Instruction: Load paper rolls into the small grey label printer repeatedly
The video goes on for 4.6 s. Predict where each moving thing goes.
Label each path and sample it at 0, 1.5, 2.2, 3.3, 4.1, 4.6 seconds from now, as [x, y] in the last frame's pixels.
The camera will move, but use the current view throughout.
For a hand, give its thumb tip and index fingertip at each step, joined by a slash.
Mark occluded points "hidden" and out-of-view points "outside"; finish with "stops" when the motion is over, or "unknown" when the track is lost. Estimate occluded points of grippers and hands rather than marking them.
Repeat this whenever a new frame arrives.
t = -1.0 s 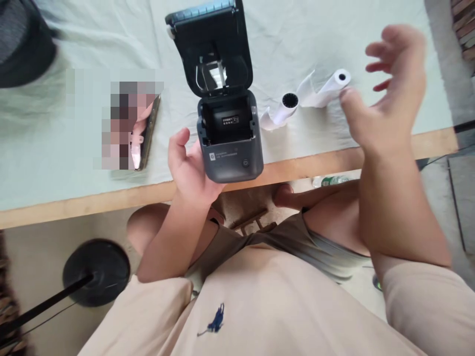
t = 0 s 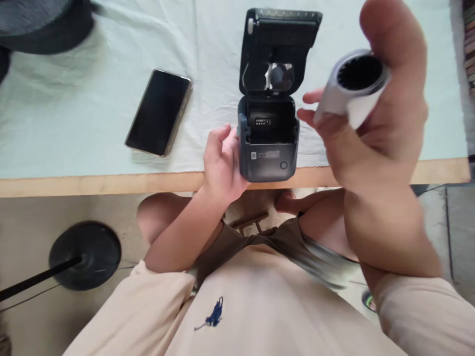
small grey label printer: [268, 131] [273, 134] [271, 133] [276, 135] [271, 143] [276, 138]
thin paper roll with wide black core: [350, 91] [285, 134] [279, 136] [273, 147] [265, 168] [272, 141]
left hand: [231, 112]/[263, 116] [252, 125]/[263, 130] [237, 119]/[259, 132] [280, 167]/[259, 121] [243, 129]/[245, 137] [238, 125]/[263, 131]
right hand: [307, 128]/[336, 11] [305, 140]/[298, 144] [304, 134]/[304, 150] [339, 102]/[365, 35] [280, 156]/[273, 101] [303, 122]/[297, 91]

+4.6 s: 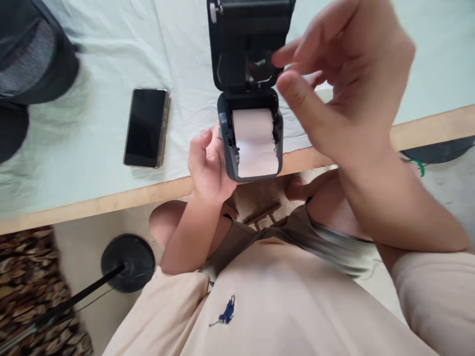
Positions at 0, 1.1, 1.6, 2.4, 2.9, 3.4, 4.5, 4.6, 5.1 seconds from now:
small grey label printer: [250, 129] [242, 124] [245, 122] [249, 131] [244, 129] [249, 128] [249, 135] [246, 130] [260, 134]
white paper roll with narrow core: [351, 62] [351, 62] [341, 64] [254, 125] [242, 128] [252, 131] [254, 156] [252, 154] [262, 142]
thin paper roll with wide black core: [253, 132] [292, 100] stops
left hand: [209, 124]/[234, 125] [215, 121]/[232, 122] [216, 119]/[236, 119] [232, 130]/[238, 121] [224, 122]/[238, 122] [258, 153]/[240, 120] [220, 130]/[224, 124] [213, 125]/[227, 122] [218, 124]/[246, 115]
right hand: [267, 106]/[257, 74] [300, 106]/[299, 71] [332, 80]/[335, 34] [266, 134]/[243, 120] [253, 137]/[246, 140] [288, 70]/[269, 3] [258, 136]/[247, 109] [261, 114]/[260, 103] [267, 134]/[258, 122]

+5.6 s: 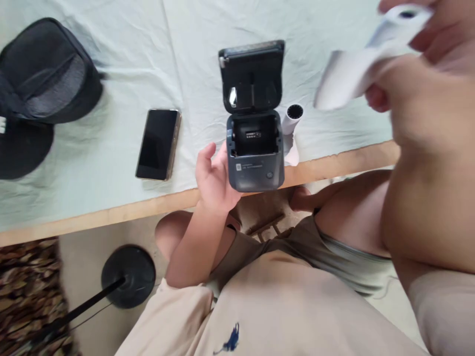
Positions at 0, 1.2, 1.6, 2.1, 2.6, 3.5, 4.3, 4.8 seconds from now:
white paper roll with narrow core: [390, 38] [328, 92] stops
thin paper roll with wide black core: [291, 121] [260, 134] [257, 148] [260, 151] [261, 176] [264, 146] [331, 99] [296, 132]
left hand: [218, 137]/[241, 137] [220, 139]/[243, 132] [229, 141]/[241, 137] [258, 167]/[247, 136] [224, 142]/[243, 136] [228, 139]/[248, 140] [237, 140]/[247, 147] [221, 138]/[238, 139]
right hand: [360, 66]/[358, 27] [273, 134]/[239, 125] [278, 154]/[261, 163] [294, 104]/[287, 46] [256, 151]/[249, 125] [278, 130]/[273, 116] [305, 127]/[298, 88] [291, 148]/[289, 124]

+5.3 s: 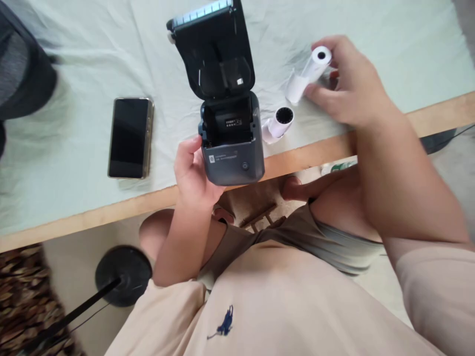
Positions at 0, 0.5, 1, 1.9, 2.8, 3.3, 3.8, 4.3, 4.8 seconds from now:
small grey label printer: [231, 132] [230, 133] [232, 137] [231, 138] [210, 143] [214, 151] [231, 139] [225, 150] [235, 137]
white paper roll with narrow core: [310, 73] [344, 49] [221, 129] [196, 154] [142, 187] [172, 190] [199, 191] [210, 193] [240, 178]
left hand: [195, 128]/[214, 120] [196, 129]/[212, 135] [211, 133]/[218, 132] [209, 132]/[217, 132] [188, 124]/[210, 141] [193, 124]/[216, 149] [226, 141]/[205, 98] [228, 154]/[215, 139] [216, 135]/[229, 105]
right hand: [310, 90]/[307, 54] [346, 18]/[299, 21] [260, 138]/[216, 85] [251, 135]/[244, 142] [223, 169]/[227, 158] [239, 155]/[249, 151] [238, 194]/[233, 174] [256, 26]/[240, 13] [233, 140]/[224, 117]

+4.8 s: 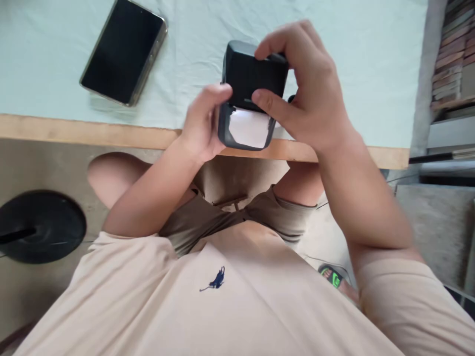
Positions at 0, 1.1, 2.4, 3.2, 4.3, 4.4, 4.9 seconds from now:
small grey label printer: [252, 96] [249, 102] [241, 97] [246, 93] [234, 92] [233, 91] [242, 95]
white paper roll with narrow core: [249, 128] [246, 132] [306, 36] hidden [295, 94] stops
thin paper roll with wide black core: [291, 100] [291, 100] hidden [291, 114] [228, 95] [217, 92] [243, 103]
left hand: [236, 85]/[257, 64] [223, 84]/[245, 85] [212, 63]/[243, 70] [204, 47]/[242, 65] [222, 71]/[235, 82] [226, 77]/[233, 83] [240, 116]/[239, 88]
right hand: [253, 93]/[251, 71] [271, 94]/[269, 81] [312, 66]/[310, 13] [293, 114]/[303, 92] [236, 130]/[217, 76] [226, 145]/[205, 80] [302, 0]/outside

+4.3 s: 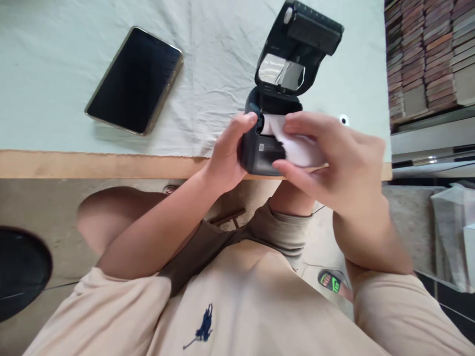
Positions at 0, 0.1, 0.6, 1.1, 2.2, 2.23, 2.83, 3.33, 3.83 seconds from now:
white paper roll with narrow core: [343, 122] [343, 122] [343, 122] [343, 122] [343, 122] [343, 122] [343, 122] [343, 122] [367, 115]
thin paper roll with wide black core: [288, 136] [281, 135] [278, 135] [274, 157] [278, 126] [278, 128] [336, 122] [306, 128] [306, 128]
left hand: [262, 107]/[273, 117] [267, 113]/[269, 117] [276, 147]/[266, 119] [253, 108]/[270, 111] [239, 85]/[267, 116] [239, 84]/[269, 117] [233, 84]/[267, 117] [237, 81]/[267, 119] [235, 90]/[267, 106]
right hand: [277, 162]/[275, 118] [268, 176]/[266, 123] [359, 65]/[369, 16] [273, 134]/[273, 97] [279, 126]/[282, 112] [276, 133]/[276, 115] [326, 131]/[338, 108] [337, 136]/[371, 106] [339, 134]/[438, 64]

